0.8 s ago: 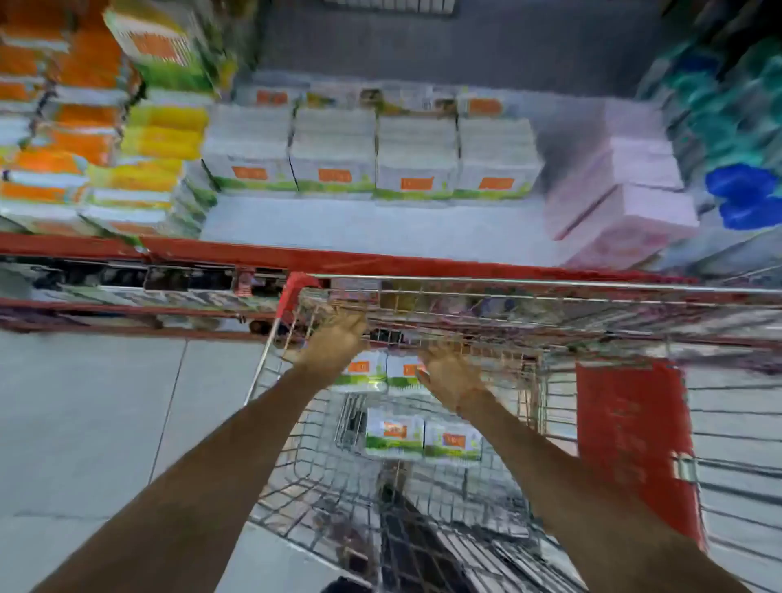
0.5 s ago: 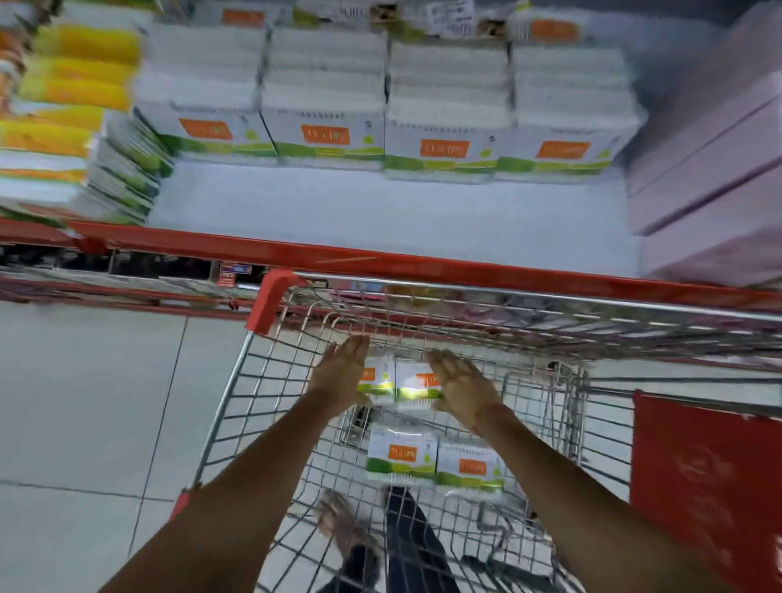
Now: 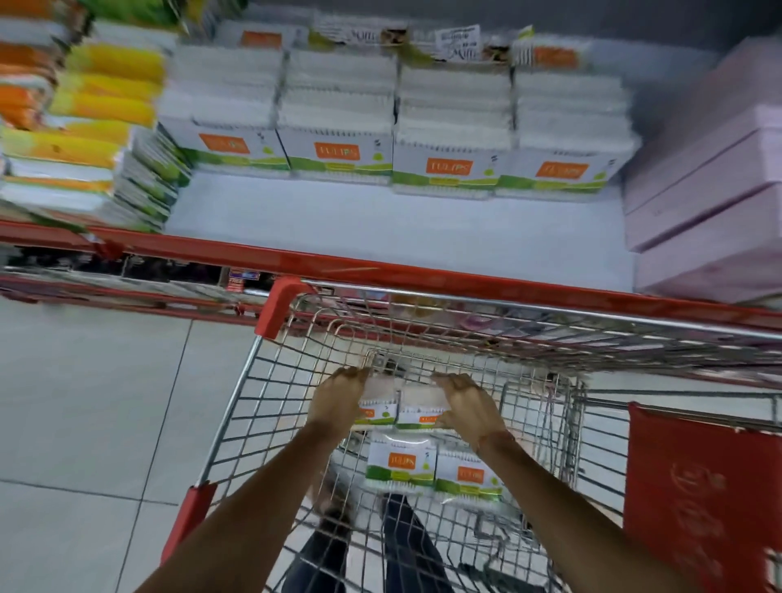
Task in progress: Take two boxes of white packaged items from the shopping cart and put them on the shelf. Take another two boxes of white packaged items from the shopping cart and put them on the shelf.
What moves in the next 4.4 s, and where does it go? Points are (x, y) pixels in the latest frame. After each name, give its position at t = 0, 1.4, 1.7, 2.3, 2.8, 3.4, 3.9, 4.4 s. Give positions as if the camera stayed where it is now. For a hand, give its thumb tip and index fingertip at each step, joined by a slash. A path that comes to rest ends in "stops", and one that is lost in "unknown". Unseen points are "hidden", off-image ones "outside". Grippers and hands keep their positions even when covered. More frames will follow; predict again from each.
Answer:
white Tulips cotton swab pack: (374, 402) (222, 199) (211, 196) (194, 201) stops
white Tulips cotton swab pack: (424, 407) (319, 211) (313, 209) (318, 215) stops
white Tulips cotton swab pack: (401, 462) (401, 462) (401, 462) (401, 462) (410, 472) (397, 460) (447, 317) (473, 231)
white Tulips cotton swab pack: (469, 476) (469, 476) (469, 476) (469, 476) (463, 481) (478, 466) (618, 311) (607, 248)
left hand: (367, 407)/(368, 364) (182, 214)/(193, 137) (209, 223)/(198, 134) (398, 401)/(396, 385) (401, 485)/(411, 427) (387, 466)/(406, 412) (413, 325)/(453, 237) (454, 243)/(494, 170)
right hand: (439, 418)/(435, 372) (328, 229)/(328, 152) (317, 225)/(330, 153) (455, 430)/(453, 403) (471, 503)/(477, 442) (491, 488)/(488, 430) (619, 365)/(659, 264) (617, 272)/(621, 193)

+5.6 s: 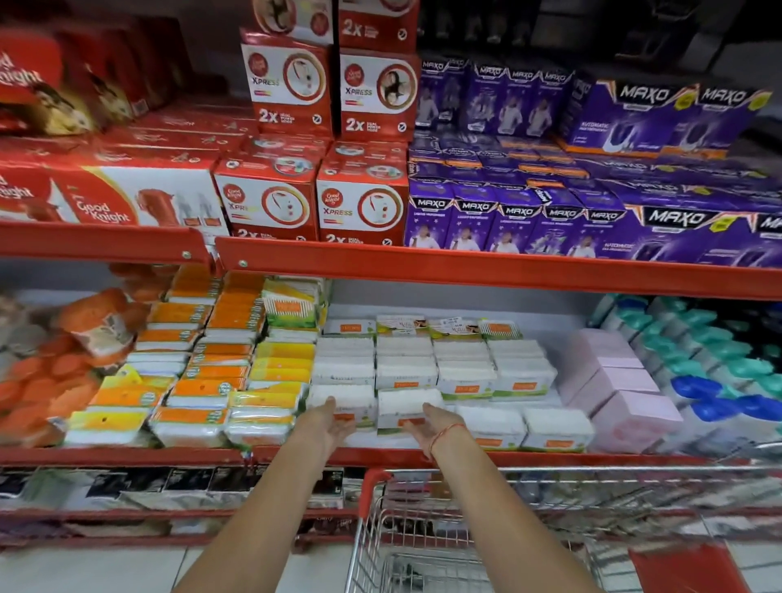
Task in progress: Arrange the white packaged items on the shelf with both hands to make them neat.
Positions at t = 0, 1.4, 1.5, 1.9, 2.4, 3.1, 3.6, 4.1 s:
white Tulips cotton swab pack: (408, 410) (407, 397) (407, 397) (407, 397) (407, 398) (402, 398) (390, 398) (390, 398)
white Tulips cotton swab pack: (491, 428) (471, 409) (469, 404) (471, 400) (476, 398) (476, 398) (466, 399) (474, 399)
white Tulips cotton swab pack: (557, 429) (540, 410) (535, 405) (534, 398) (534, 398) (534, 398) (525, 397) (528, 397)
left hand: (335, 401)/(332, 411) (464, 403)/(456, 418) (462, 397)/(455, 411) (469, 392)/(474, 414) (379, 395)/(353, 347) (378, 414)/(356, 343) (488, 412)/(459, 340) (498, 405)/(461, 340)
right hand: (415, 408)/(416, 414) (544, 410)/(538, 413) (538, 405)/(533, 408) (527, 395)/(521, 416) (395, 400)/(408, 327) (386, 402)/(413, 326) (510, 418)/(521, 340) (510, 408)/(527, 338)

